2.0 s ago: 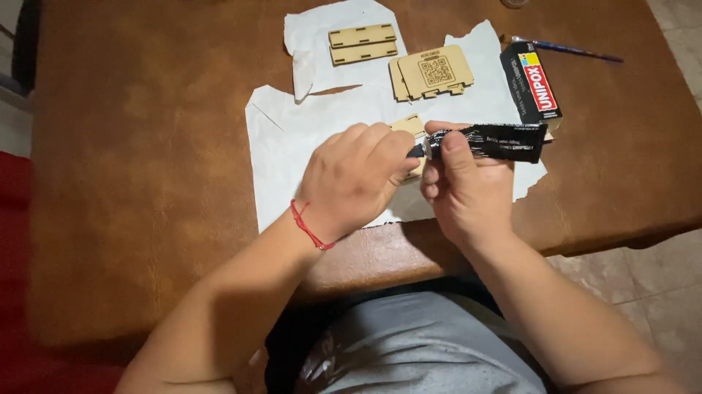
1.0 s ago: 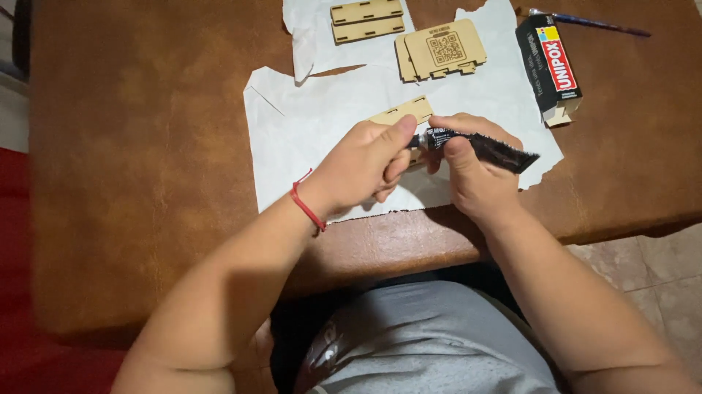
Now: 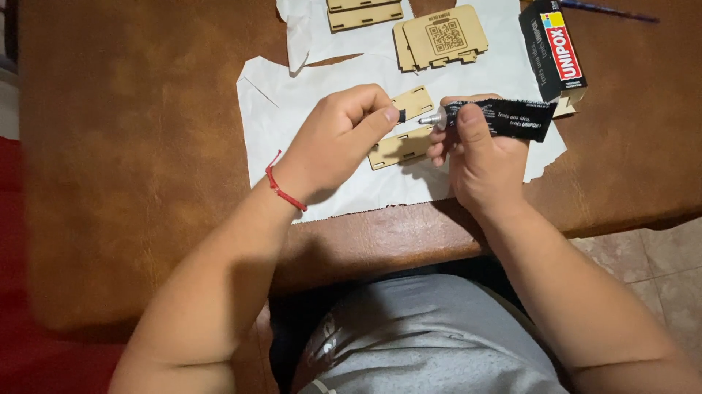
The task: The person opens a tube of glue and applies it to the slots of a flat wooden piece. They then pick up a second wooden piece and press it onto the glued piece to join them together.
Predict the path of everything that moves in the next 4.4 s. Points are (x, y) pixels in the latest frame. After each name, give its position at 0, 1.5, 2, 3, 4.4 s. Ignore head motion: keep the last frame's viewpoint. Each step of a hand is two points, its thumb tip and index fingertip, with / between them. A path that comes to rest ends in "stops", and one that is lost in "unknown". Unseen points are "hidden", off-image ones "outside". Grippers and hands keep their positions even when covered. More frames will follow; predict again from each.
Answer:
black glue tube: (496, 117) (463, 113) (462, 123) (502, 141) (458, 200)
small black glue cap: (399, 115) (363, 106) stops
slotted flat wooden strip: (403, 149) (398, 156) (395, 157) (418, 161) (356, 159)
left hand: (390, 110)/(388, 130) (381, 164)/(366, 148) (375, 166)/(365, 149) (379, 160)/(399, 134) (347, 83)/(417, 98)
right hand: (466, 106)/(440, 107) (434, 116)/(453, 142) (435, 122)/(453, 144) (461, 133)/(465, 138) (422, 186)/(425, 167)

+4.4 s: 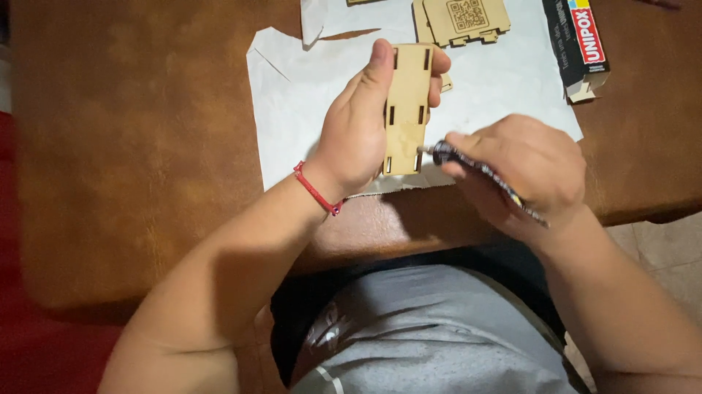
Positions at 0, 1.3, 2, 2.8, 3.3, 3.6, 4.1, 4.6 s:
black glue tube: (485, 175) (502, 167) (479, 189) (475, 197) (475, 216) (476, 219) (477, 227) (490, 220)
slotted flat wooden strip: (407, 109) (423, 128) (429, 127) (431, 129) (428, 125) (428, 124) (428, 123) (425, 118)
left hand: (377, 43)/(446, 66) (403, 58)/(464, 85) (406, 68)/(463, 86) (410, 68)/(464, 89) (405, 62)/(463, 87) (407, 62)/(464, 85) (404, 59)/(462, 82) (400, 55)/(459, 77)
right hand: (448, 159)/(451, 140) (458, 159)/(457, 142) (448, 171)/(452, 149) (437, 174)/(440, 155) (431, 187)/(438, 173) (435, 196)/(440, 178) (438, 198)/(447, 181) (449, 197)/(457, 177)

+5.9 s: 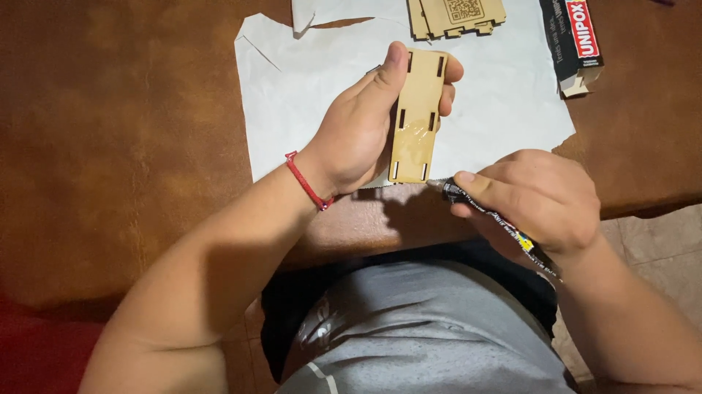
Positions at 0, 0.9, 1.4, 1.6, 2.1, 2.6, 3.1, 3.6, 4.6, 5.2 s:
black glue tube: (499, 221) (503, 202) (484, 217) (503, 185) (490, 175) (487, 189) (485, 199) (488, 184) (482, 172) (485, 166)
left hand: (395, 47)/(460, 78) (402, 51)/(465, 85) (399, 49)/(462, 82) (401, 49)/(468, 83) (401, 51)/(464, 81) (402, 51)/(463, 81) (402, 51)/(462, 81) (405, 53)/(465, 82) (409, 56)/(465, 85) (410, 58)/(468, 87)
right hand: (455, 194)/(460, 177) (457, 182)/(469, 168) (438, 186)/(452, 176) (454, 174)/(463, 153) (444, 174)/(449, 153) (442, 179)/(450, 159) (442, 183)/(446, 162) (439, 171)/(446, 148) (437, 155)/(444, 133) (439, 154)/(446, 130)

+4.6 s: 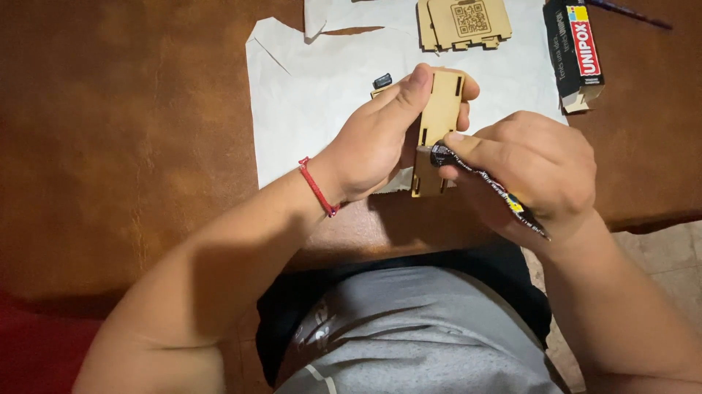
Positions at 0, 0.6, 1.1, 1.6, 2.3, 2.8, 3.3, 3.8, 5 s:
black glue tube: (489, 182) (493, 176) (492, 169) (502, 157) (509, 182) (507, 175) (527, 179) (528, 171) (516, 200)
right hand: (445, 163)/(453, 141) (447, 162)/(455, 139) (450, 153)/(457, 132) (456, 145)/(461, 122) (462, 166)/(470, 147) (467, 166)/(471, 144) (483, 168)/(489, 146) (483, 160)/(494, 139) (471, 181)/(478, 160)

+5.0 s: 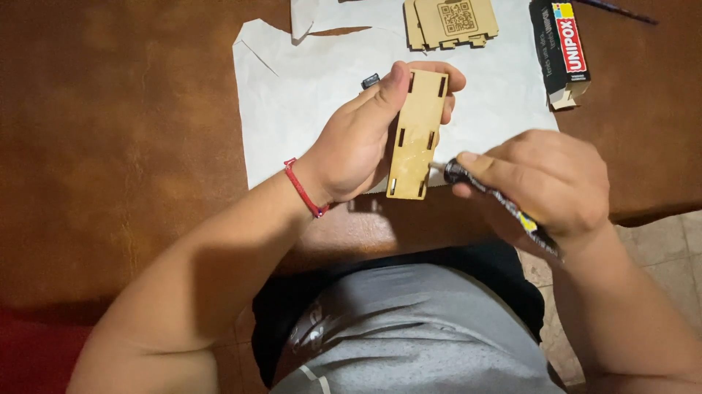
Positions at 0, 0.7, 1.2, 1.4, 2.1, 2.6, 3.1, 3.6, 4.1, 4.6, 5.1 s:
black glue tube: (500, 199) (515, 141) (515, 146) (506, 164) (499, 153) (502, 151) (487, 173) (485, 179) (509, 170) (500, 181) (500, 172)
slotted flat wooden strip: (416, 136) (422, 139) (421, 137) (422, 138) (427, 135) (425, 146) (429, 144) (427, 146) (439, 150) (436, 155) (440, 160)
left hand: (399, 65)/(461, 87) (410, 71)/(465, 90) (405, 70)/(461, 82) (405, 71)/(463, 83) (407, 69)/(460, 79) (413, 78)/(466, 93) (416, 79)/(465, 93) (415, 79)/(467, 94) (425, 89)/(473, 98) (425, 92)/(473, 101) (427, 95)/(475, 107)
right hand: (457, 181)/(463, 160) (471, 130)/(480, 107) (472, 134)/(482, 112) (465, 147)/(477, 126) (454, 139)/(465, 118) (462, 136)/(468, 115) (457, 149)/(468, 133) (455, 153)/(466, 139) (462, 159)/(469, 131) (458, 154)/(465, 136) (455, 159)/(464, 134)

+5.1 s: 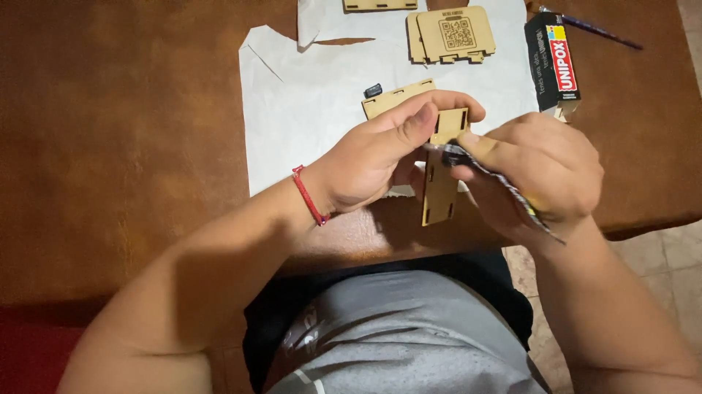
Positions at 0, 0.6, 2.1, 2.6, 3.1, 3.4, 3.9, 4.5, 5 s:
black glue tube: (500, 182) (510, 169) (522, 171) (527, 167) (530, 175) (533, 178) (545, 168) (547, 173) (540, 184)
left hand: (435, 105)/(478, 118) (434, 103)/(480, 114) (440, 110)/(482, 120) (441, 110)/(483, 120) (441, 107)/(486, 124) (436, 104)/(486, 123) (431, 106)/(476, 60) (439, 104)/(492, 91) (434, 104)/(488, 90)
right hand: (459, 167)/(466, 143) (469, 158)/(477, 133) (479, 152)/(490, 125) (485, 150)/(495, 126) (491, 155)/(505, 136) (493, 157)/(508, 135) (503, 153)/(518, 129) (503, 157)/(519, 134) (501, 160)/(517, 140)

